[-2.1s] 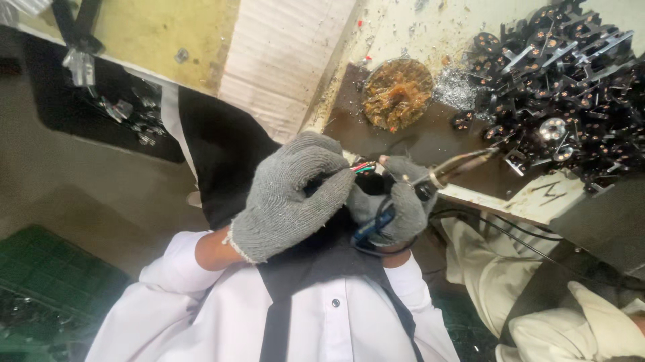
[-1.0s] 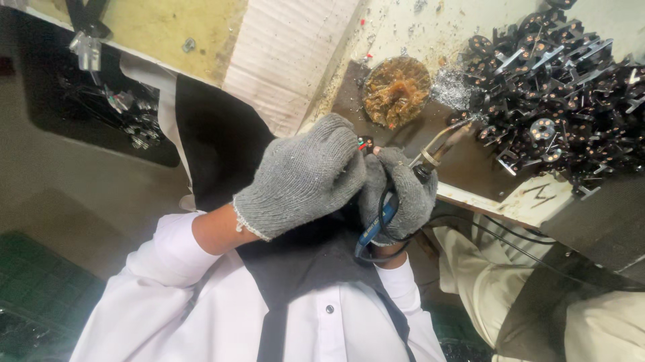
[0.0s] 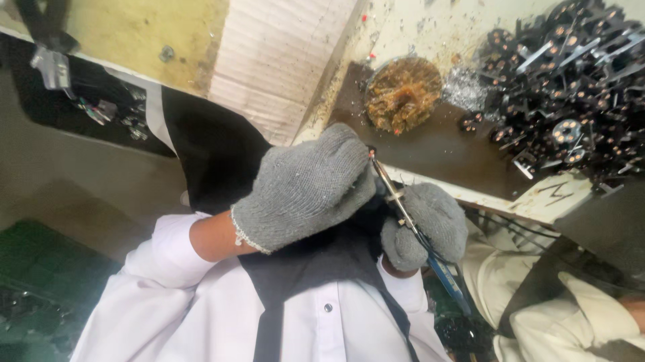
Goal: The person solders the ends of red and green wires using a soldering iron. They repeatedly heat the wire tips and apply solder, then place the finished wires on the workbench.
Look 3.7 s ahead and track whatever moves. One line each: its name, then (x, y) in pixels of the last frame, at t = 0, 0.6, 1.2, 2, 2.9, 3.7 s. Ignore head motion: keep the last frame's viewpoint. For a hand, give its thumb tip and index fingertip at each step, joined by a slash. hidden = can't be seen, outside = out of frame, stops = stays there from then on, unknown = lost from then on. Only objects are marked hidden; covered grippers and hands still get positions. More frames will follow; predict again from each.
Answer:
left hand: (370, 175)/(357, 163) (364, 171)/(353, 161) (370, 175)/(360, 158) (365, 165)/(354, 154) (368, 153)/(361, 147) (356, 147)/(341, 147)
right hand: (398, 210)/(404, 195) (404, 216)/(403, 199) (415, 217)/(418, 186) (403, 204)/(409, 188) (484, 194)/(461, 177) (426, 144)/(463, 142)

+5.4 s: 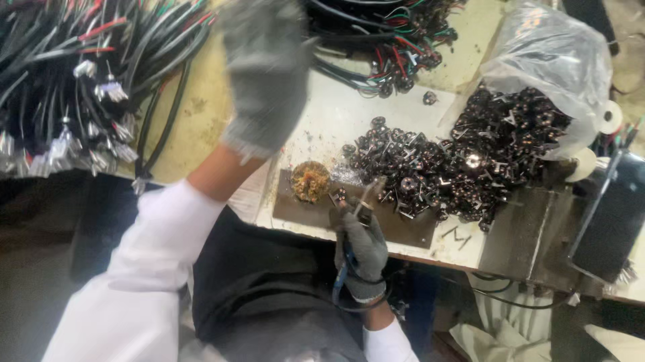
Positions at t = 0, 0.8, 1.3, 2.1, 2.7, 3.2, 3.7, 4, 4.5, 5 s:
left hand: (318, 25)/outside (186, 125)/(183, 117) (293, 271)/(303, 261) (316, 258)/(316, 248) (308, 244)/(308, 244) (304, 214)/(294, 224) (297, 229)/(292, 228) (307, 240)/(297, 240) (305, 247)/(295, 246) (306, 255)/(297, 249)
right hand: (349, 214)/(342, 204) (364, 233)/(373, 224) (369, 224)/(373, 223) (335, 261)/(357, 248) (324, 253)/(341, 240) (364, 239)/(385, 229) (325, 245)/(336, 236) (373, 261)/(380, 245) (350, 280)/(354, 270) (351, 279)/(355, 270)

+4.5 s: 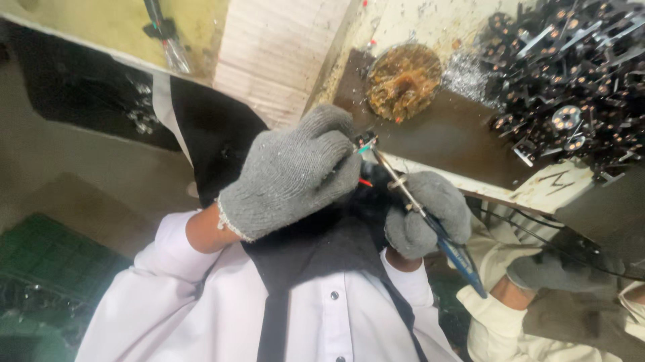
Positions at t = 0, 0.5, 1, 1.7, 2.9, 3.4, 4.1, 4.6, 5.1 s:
left hand: (358, 162)/(343, 156) (356, 170)/(343, 158) (366, 164)/(348, 152) (371, 171)/(347, 156) (365, 160)/(346, 152) (379, 152)/(357, 144) (357, 165)/(339, 153) (352, 198)/(353, 170) (376, 218)/(374, 200)
right hand: (404, 204)/(408, 186) (406, 204)/(410, 188) (416, 191)/(420, 174) (434, 202)/(433, 173) (421, 194)/(418, 181) (510, 212)/(500, 184) (377, 176)/(376, 151) (420, 191)/(401, 167) (375, 201)/(395, 198)

